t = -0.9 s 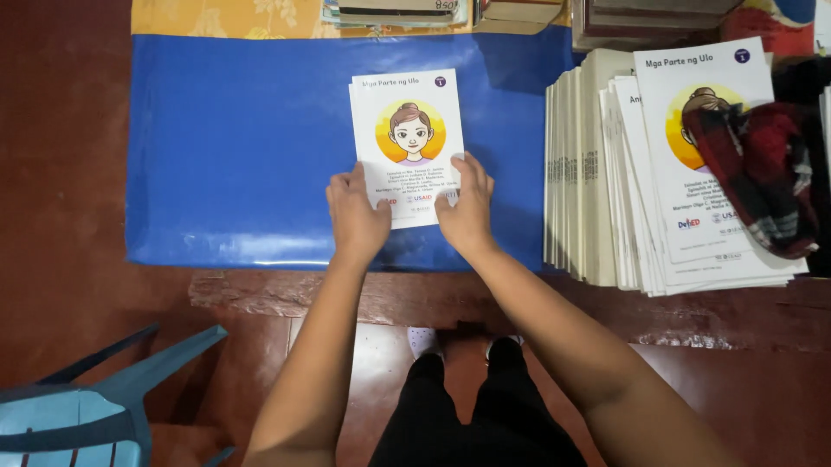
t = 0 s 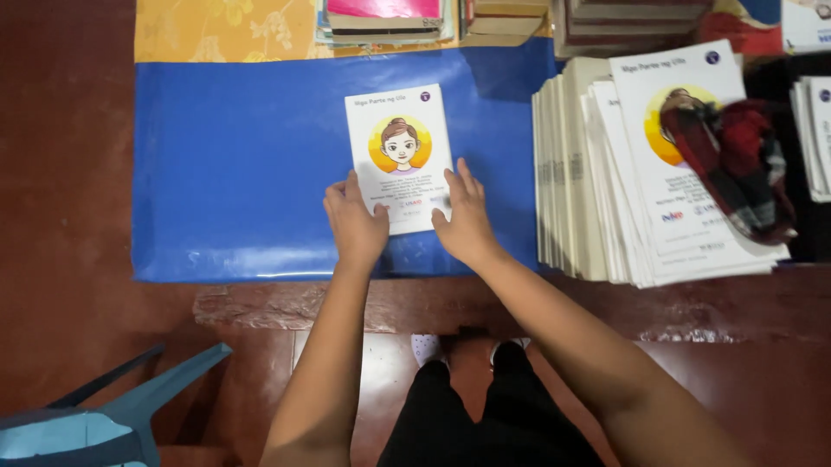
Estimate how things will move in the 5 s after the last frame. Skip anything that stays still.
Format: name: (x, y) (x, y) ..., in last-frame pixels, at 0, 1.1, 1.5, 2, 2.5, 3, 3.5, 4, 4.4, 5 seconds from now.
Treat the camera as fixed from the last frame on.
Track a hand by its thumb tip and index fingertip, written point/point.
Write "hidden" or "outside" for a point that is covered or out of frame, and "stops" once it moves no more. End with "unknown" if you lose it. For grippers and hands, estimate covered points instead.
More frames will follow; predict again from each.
red and black plaid cloth: (732, 165) (653, 120) (607, 72) (649, 141) (634, 183) (649, 201) (637, 211) (702, 144) (720, 167) (807, 156)
white Mga Parte ng Ulo booklet: (688, 153) (688, 153) (688, 153) (688, 153) (688, 153) (688, 153) (688, 153) (670, 161) (705, 144) (715, 149)
left hand: (381, 211)/(354, 175) (644, 207)/(610, 155) (641, 217)/(606, 163) (635, 216)/(601, 156) (622, 228)/(588, 146) (619, 197)/(598, 144) (604, 181)/(611, 143) (618, 214)/(586, 158) (645, 185)/(632, 151) (658, 224)/(658, 181)
right hand: (437, 215)/(447, 174) (666, 166)/(655, 126) (592, 119)/(583, 67) (646, 182)/(628, 141) (625, 214)/(591, 195) (638, 244)/(606, 211) (637, 248)/(595, 228) (740, 178)/(719, 146) (739, 160)/(722, 128) (820, 135)/(822, 119)

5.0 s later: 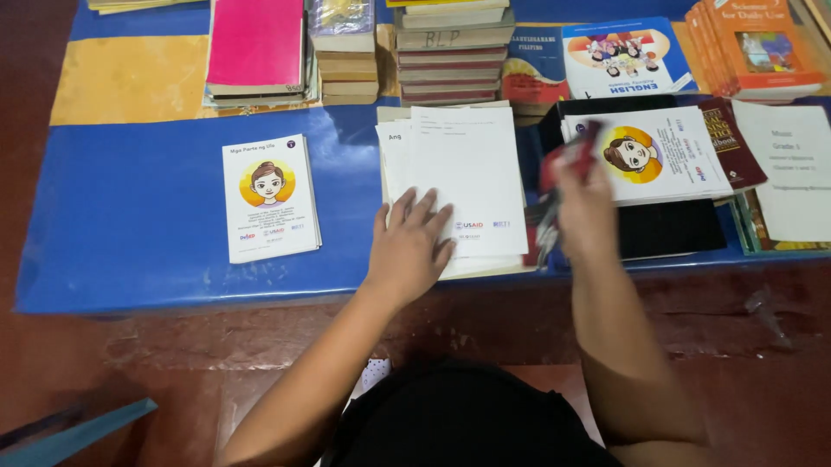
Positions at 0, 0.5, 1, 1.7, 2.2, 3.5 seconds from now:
red and black plaid cloth: (561, 184) (449, 180) (444, 129) (461, 159) (465, 214) (523, 212)
white Mga Parte ng Ulo booklet: (467, 182) (457, 199) (441, 196) (441, 196) (456, 195) (461, 204)
left hand: (447, 247)/(448, 211) (429, 250)/(416, 203) (425, 246)/(406, 203) (428, 243)/(406, 195) (400, 204)/(399, 167) (517, 250)/(483, 201)
right hand: (553, 167)/(562, 155) (452, 216)/(430, 180) (438, 153)/(423, 132) (447, 181)/(434, 148) (445, 244)/(431, 208) (535, 218)/(521, 194)

